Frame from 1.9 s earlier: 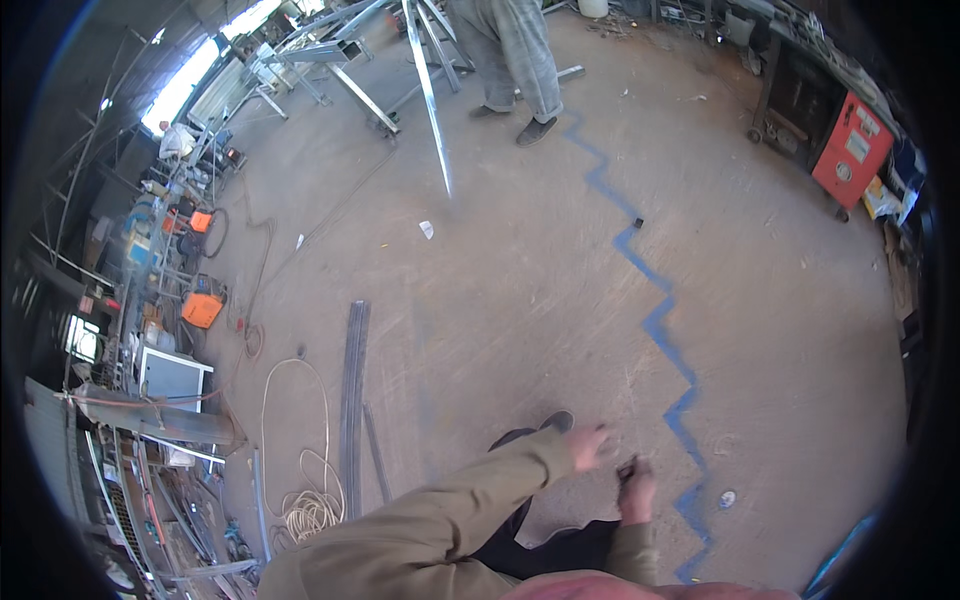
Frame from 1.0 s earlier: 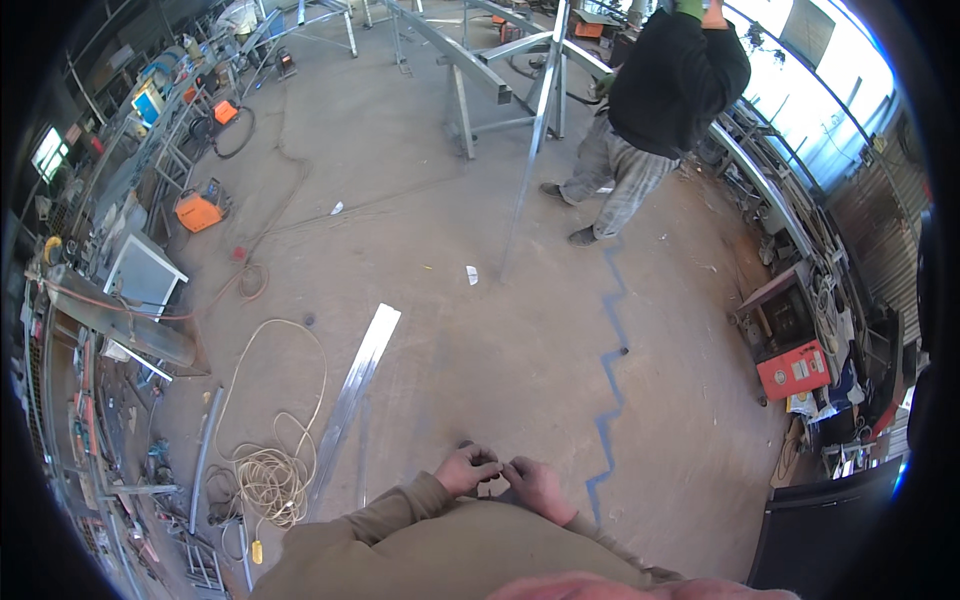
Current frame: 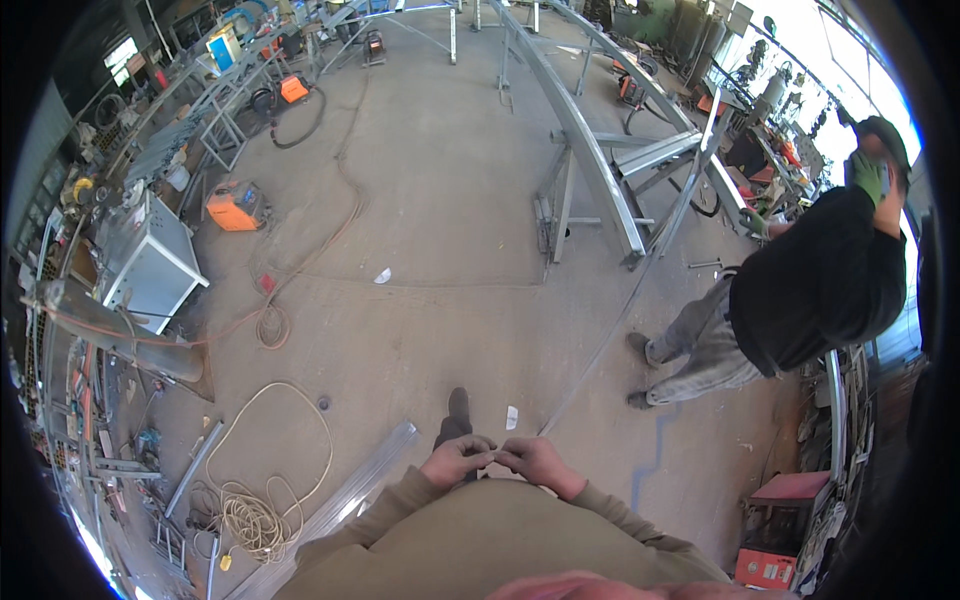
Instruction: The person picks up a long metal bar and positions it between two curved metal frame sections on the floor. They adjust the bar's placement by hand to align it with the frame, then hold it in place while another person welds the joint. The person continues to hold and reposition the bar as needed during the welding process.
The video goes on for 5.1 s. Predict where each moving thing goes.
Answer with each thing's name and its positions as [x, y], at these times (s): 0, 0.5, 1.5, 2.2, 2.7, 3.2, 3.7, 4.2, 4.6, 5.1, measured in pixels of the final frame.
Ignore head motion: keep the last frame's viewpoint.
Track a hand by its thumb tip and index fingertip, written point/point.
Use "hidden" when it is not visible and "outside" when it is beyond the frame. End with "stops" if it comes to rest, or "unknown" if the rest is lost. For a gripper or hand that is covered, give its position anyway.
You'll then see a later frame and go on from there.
left hand: [491, 458]/[491, 457] [461, 250]/[465, 253] [475, 60]/[476, 63] [462, 17]/[465, 20] [459, 1]/[462, 4] outside [456, 1]/[456, 2] [446, 11]/[446, 13] [452, 7]/[450, 10] [452, 17]/[454, 19]
right hand: [495, 458]/[504, 459] [470, 247]/[480, 256] [477, 52]/[481, 58] [465, 12]/[469, 15] outside outside [478, 2]/[478, 5] [467, 2]/[468, 4] outside/[458, 2] outside/[460, 0]

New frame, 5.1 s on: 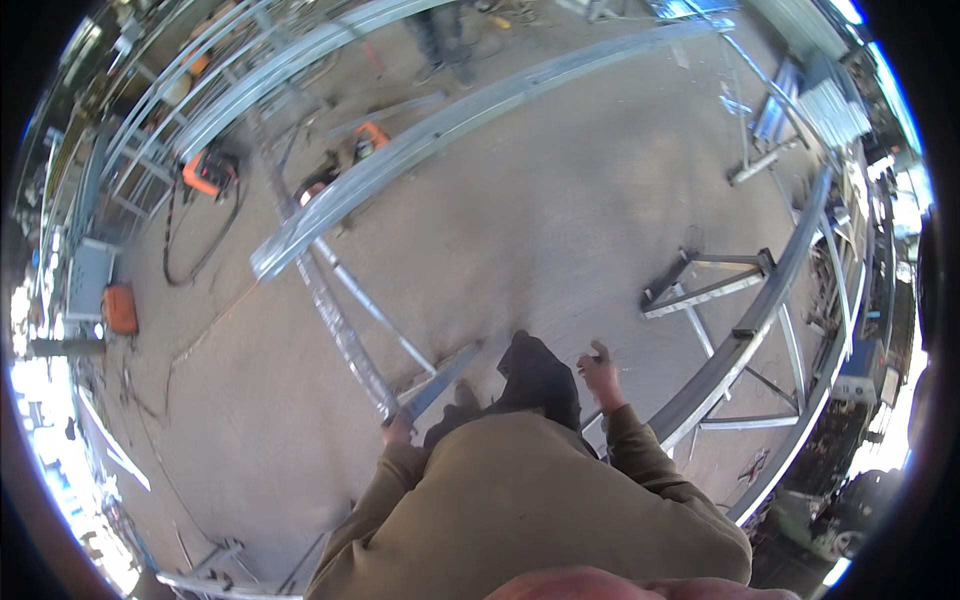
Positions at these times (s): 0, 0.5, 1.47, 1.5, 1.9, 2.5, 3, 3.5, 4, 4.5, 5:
long galvanized steel beam: [480, 108] [480, 108] [567, 82] [566, 83] [520, 115] [521, 150] [524, 155] [530, 146] [541, 147] [539, 143] [540, 132]
left hand: [403, 410]/[404, 417] [439, 410]/[418, 396] [436, 138]/[444, 147] [435, 139]/[443, 146] [448, 144]/[457, 160] [423, 204]/[431, 216] [427, 208]/[430, 219] [423, 207]/[428, 226] [413, 220]/[421, 235] [415, 200]/[438, 221] [417, 202]/[437, 221]
right hand: [582, 356]/[589, 343] [626, 243]/[629, 240] [586, 72]/[588, 90] [585, 73]/[587, 89] [594, 67]/[588, 78] [589, 98]/[582, 114] [601, 97]/[594, 113] [619, 80]/[612, 97] [618, 89]/[612, 107] [618, 88]/[618, 109] [586, 87]/[588, 86]

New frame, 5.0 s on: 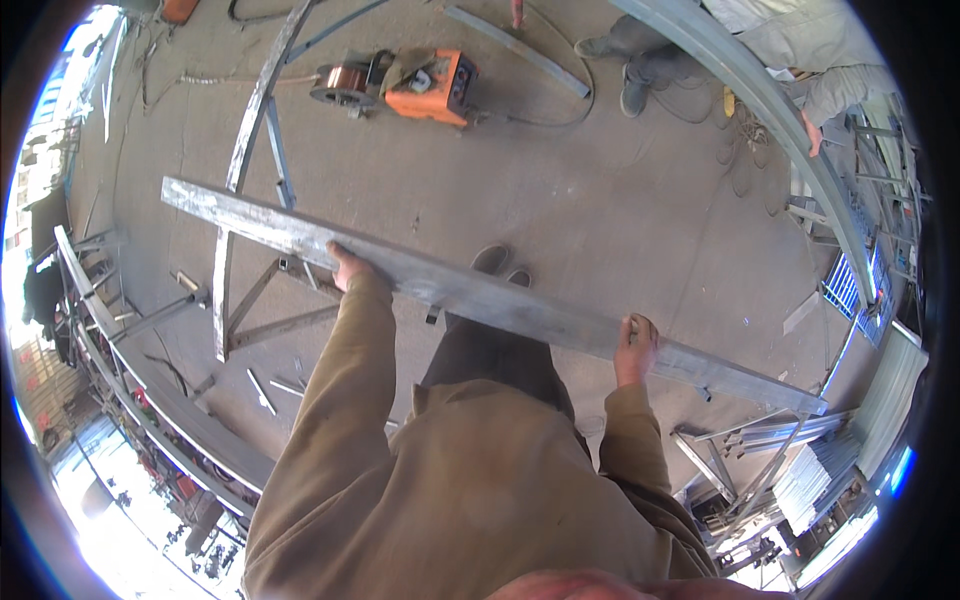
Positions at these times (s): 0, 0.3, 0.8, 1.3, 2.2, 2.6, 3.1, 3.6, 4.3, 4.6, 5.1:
long galvanized steel beam: [510, 307] [511, 309] [508, 306] [553, 316] [562, 318] [564, 319] [566, 321] [565, 317] [566, 319] [554, 313] [518, 303]
left hand: [331, 241]/[353, 255] [331, 243]/[353, 255] [329, 240]/[355, 254] [339, 262]/[358, 245] [338, 229]/[363, 237] [340, 230]/[366, 238] [339, 232]/[362, 240] [335, 226]/[355, 232] [336, 227]/[360, 235] [336, 226]/[359, 231] [330, 235]/[356, 251]

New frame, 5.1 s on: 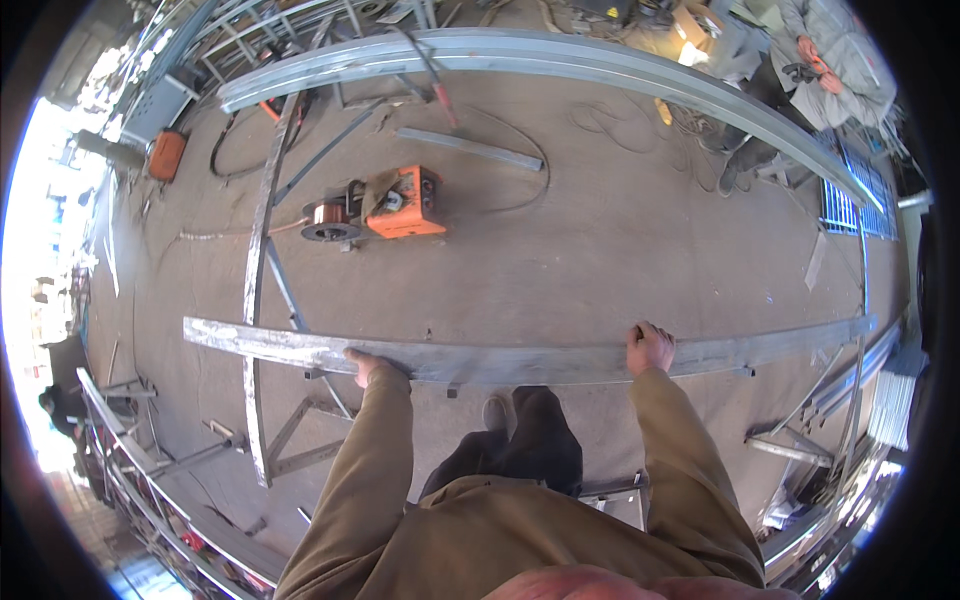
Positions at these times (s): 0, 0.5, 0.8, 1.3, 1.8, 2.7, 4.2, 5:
long galvanized steel beam: [533, 364] [522, 363] [522, 365] [522, 364] [525, 363] [514, 360] [599, 363] [740, 336]
left hand: [346, 348]/[374, 362] [348, 347]/[368, 365] [347, 347]/[368, 365] [347, 347]/[369, 367] [348, 346]/[369, 363] [351, 345]/[369, 370] [343, 352]/[364, 346] [583, 389]/[563, 390]
right hand: [637, 329]/[638, 333] [638, 328]/[640, 332] [638, 328]/[640, 332] [639, 327]/[641, 333] [639, 327]/[641, 332] [641, 325]/[643, 329] [626, 328]/[628, 334] [670, 491]/[664, 488]

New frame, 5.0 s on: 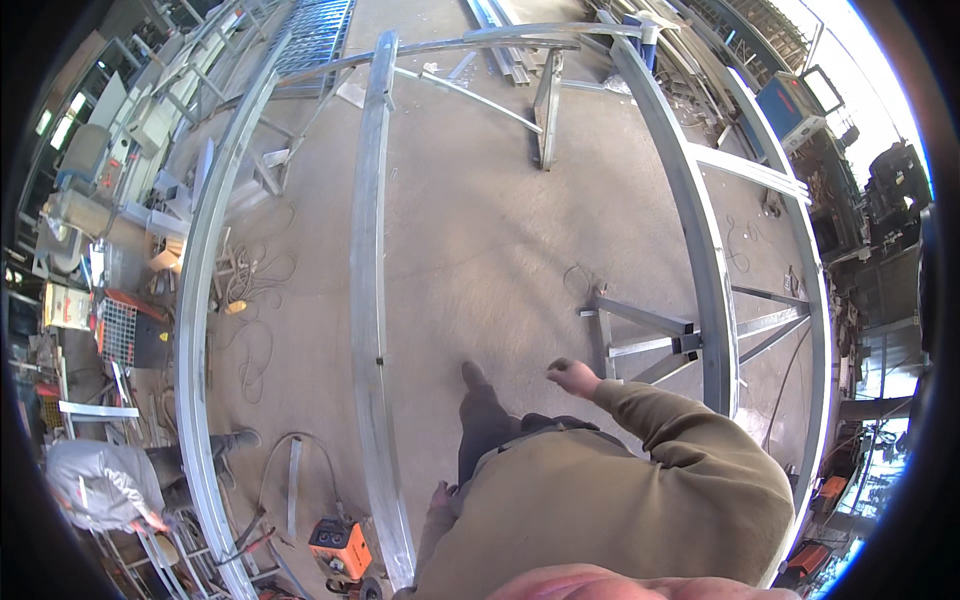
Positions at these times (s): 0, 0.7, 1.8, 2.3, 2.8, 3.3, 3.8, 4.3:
long galvanized steel beam: [369, 330] [369, 330] [387, 44] [384, 34] [358, 43] [350, 32] [338, 39] [348, 72]
short steel tube: [552, 30] [552, 30] [529, 30] outside outside [421, 35] [359, 40] [359, 40]
left hand: [439, 478]/[449, 481] [423, 321]/[425, 336] [395, 75]/[370, 67] [398, 73]/[374, 65] [404, 65]/[378, 67] [386, 64]/[377, 72] [385, 57]/[377, 69] [381, 52]/[376, 65]
right hand: [548, 376]/[550, 372] [583, 219]/[586, 221] [557, 34]/[554, 32] outside [470, 4]/outside [440, 43]/[439, 38] [338, 73]/[337, 80] [317, 87]/[316, 87]

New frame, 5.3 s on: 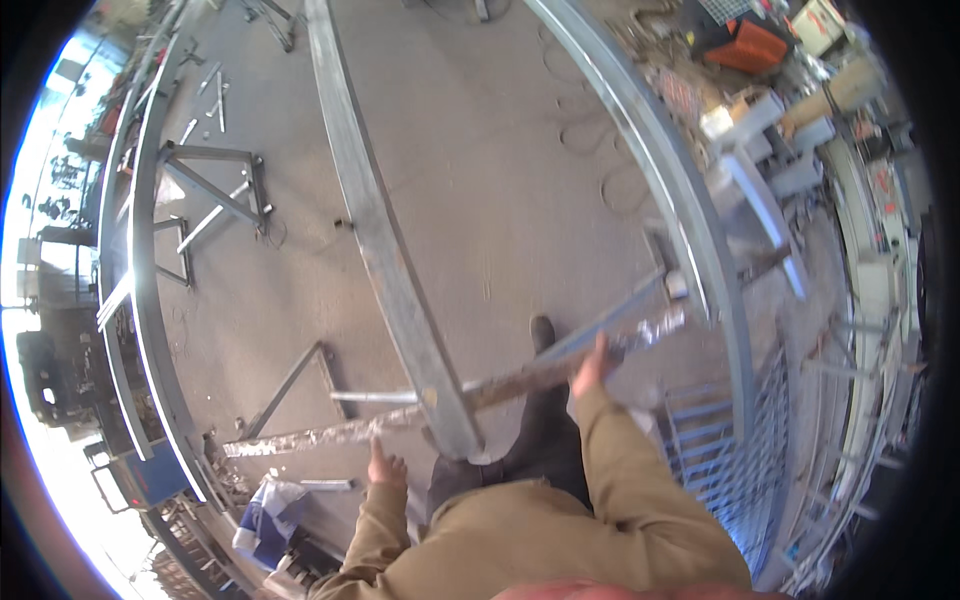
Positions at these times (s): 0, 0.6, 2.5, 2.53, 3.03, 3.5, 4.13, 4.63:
rusty steel trestle: [502, 390] [532, 384] [528, 387] [528, 388] [525, 382] [531, 348] [482, 272] [459, 203]
left hand: [373, 435]/[383, 445] [373, 411]/[385, 415] [381, 414]/[391, 413] [382, 414]/[392, 414] [381, 408]/[391, 407] [379, 386]/[390, 385] [332, 326]/[337, 332] [317, 265]/[325, 268]
right hand: [608, 333]/[614, 338] [680, 301]/[669, 309] [681, 306]/[678, 315] [680, 306]/[678, 315] [685, 295]/[683, 305] [687, 255]/[684, 264] [653, 191]/[650, 201] [625, 141]/[625, 147]

